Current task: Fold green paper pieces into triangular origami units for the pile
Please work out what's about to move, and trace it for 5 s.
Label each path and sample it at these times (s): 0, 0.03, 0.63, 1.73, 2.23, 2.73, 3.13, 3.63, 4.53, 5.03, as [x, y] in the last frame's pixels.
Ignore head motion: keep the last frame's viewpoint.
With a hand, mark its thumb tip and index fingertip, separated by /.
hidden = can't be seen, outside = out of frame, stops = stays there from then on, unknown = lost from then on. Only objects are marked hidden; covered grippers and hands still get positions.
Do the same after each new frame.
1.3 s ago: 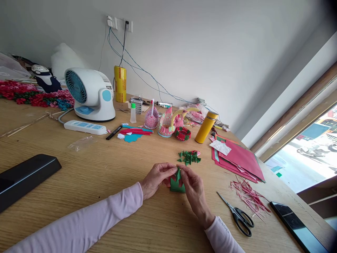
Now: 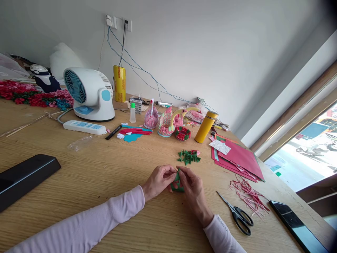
small folded green paper piece: [177, 174] [178, 174] [178, 175] [178, 171] [173, 167] hidden hidden hidden hidden hidden
left hand: [181, 175]/[179, 178] [181, 175]/[179, 178] [179, 173]/[178, 176] [178, 172]/[176, 175] [172, 166]/[169, 169] [171, 166]/[172, 168] [171, 171]/[175, 168] [171, 172]/[173, 170] [169, 172]/[175, 174] [170, 174]/[177, 175]
right hand: [180, 173]/[176, 169] [180, 173]/[176, 171] [180, 175]/[177, 174] [181, 173]/[180, 177] [177, 167]/[174, 168] [176, 166]/[173, 165] [176, 165]/[174, 168] [173, 169]/[174, 174] [178, 191]/[176, 175] [177, 189]/[174, 174]

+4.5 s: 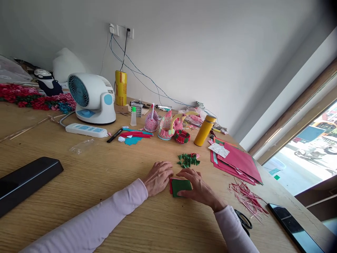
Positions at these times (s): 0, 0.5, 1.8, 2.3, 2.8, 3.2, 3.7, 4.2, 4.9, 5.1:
green paper rectangle: [181, 186] [182, 184] [181, 172] [182, 172] [181, 172] [180, 168] [179, 170] [179, 170] stops
left hand: [169, 175]/[175, 177] [170, 177]/[177, 177] [177, 169]/[174, 173] [177, 171]/[180, 169] [175, 170]/[178, 171] [172, 171]/[177, 169] [180, 173]/[179, 174] [180, 174]/[179, 179] [180, 176]/[177, 184] [181, 177]/[178, 184]
right hand: [178, 194]/[176, 178] [177, 192]/[174, 176] [182, 172]/[183, 174] [184, 172]/[181, 170] [187, 172]/[186, 172] [184, 170]/[183, 170] [182, 171]/[182, 168] [182, 172]/[185, 165] [185, 170]/[187, 174] [185, 170]/[187, 175]

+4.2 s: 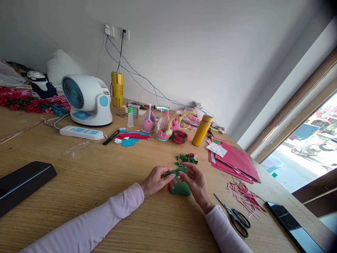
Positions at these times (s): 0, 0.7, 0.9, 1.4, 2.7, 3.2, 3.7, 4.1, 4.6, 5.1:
left hand: [177, 175]/[177, 180] [178, 177]/[175, 185] [179, 178]/[175, 185] [178, 178]/[176, 186] [179, 182]/[174, 189] [179, 178]/[178, 186] [180, 179]/[178, 185] [175, 176]/[173, 181] [176, 174]/[173, 177] [175, 170]/[172, 175]
right hand: [180, 173]/[183, 165] [183, 171]/[185, 175] [182, 171]/[185, 176] [181, 173]/[184, 176] [181, 173]/[184, 177] [180, 174]/[182, 167] [178, 174]/[180, 166] [185, 168]/[187, 162] [177, 175]/[179, 166] [183, 168]/[181, 167]

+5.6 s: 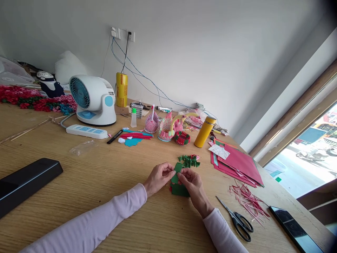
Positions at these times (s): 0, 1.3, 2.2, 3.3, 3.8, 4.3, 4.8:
right hand: [178, 174]/[180, 174] [181, 177]/[178, 174] [181, 174]/[180, 175] [182, 173]/[177, 169] [182, 173]/[179, 167] stops

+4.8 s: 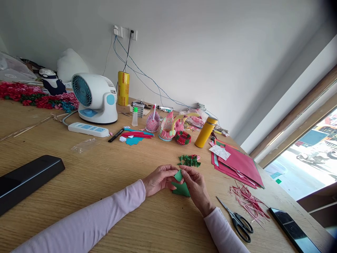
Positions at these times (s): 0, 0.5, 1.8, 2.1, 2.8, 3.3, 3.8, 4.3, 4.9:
green paper rectangle: [179, 176] [178, 177] [179, 174] [177, 169] [174, 167] [176, 168] [176, 166] [179, 165] [179, 175]
left hand: [178, 171]/[181, 173] [177, 173]/[180, 172] [180, 175]/[179, 174] [179, 170]/[174, 169] [178, 169]/[178, 175] [180, 172]/[178, 179] [180, 172]/[177, 175] [179, 171]/[178, 172] [180, 173]/[179, 177]
right hand: [183, 172]/[180, 167] [182, 173]/[179, 169] [184, 170]/[177, 171] [181, 173]/[181, 170] [181, 174]/[178, 174] [180, 172]/[182, 174] stops

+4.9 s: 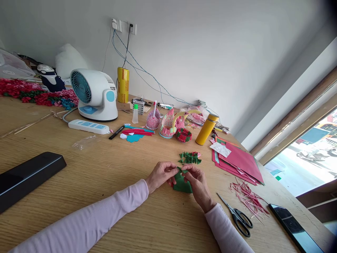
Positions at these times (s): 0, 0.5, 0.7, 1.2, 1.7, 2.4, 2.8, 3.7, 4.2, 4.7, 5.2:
left hand: [181, 170]/[180, 173] [180, 169]/[179, 171] [179, 169]/[178, 172] [180, 172]/[178, 171] [180, 172]/[180, 172] [179, 167]/[180, 167] [179, 164]/[177, 164] [181, 171]/[179, 173] [181, 170]/[180, 174] [180, 169]/[180, 171] [177, 164]/[180, 167]
right hand: [183, 171]/[182, 170] [183, 174]/[180, 174] [185, 175]/[180, 173] [182, 170]/[181, 173] [183, 171]/[182, 173] [184, 169]/[181, 171] [179, 171]/[179, 173] [181, 170]/[182, 174] [182, 172]/[183, 178] [181, 172]/[183, 169] [181, 172]/[180, 175]

